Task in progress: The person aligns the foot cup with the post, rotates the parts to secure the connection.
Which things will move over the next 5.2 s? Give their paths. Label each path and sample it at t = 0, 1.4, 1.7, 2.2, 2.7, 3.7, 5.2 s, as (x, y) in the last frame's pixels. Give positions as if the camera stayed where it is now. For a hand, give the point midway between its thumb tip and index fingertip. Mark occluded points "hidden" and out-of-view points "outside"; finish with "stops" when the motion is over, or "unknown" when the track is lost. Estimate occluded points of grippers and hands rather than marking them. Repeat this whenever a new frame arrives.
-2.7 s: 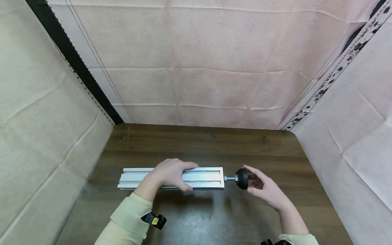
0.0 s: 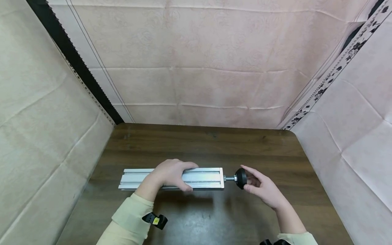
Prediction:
silver aluminum post: (186, 178) (185, 180) (184, 179) (186, 179) (186, 178) (187, 178) (192, 182)
right hand: (240, 177) (239, 178) (237, 183) (240, 174) (240, 183) (239, 179) (232, 182)

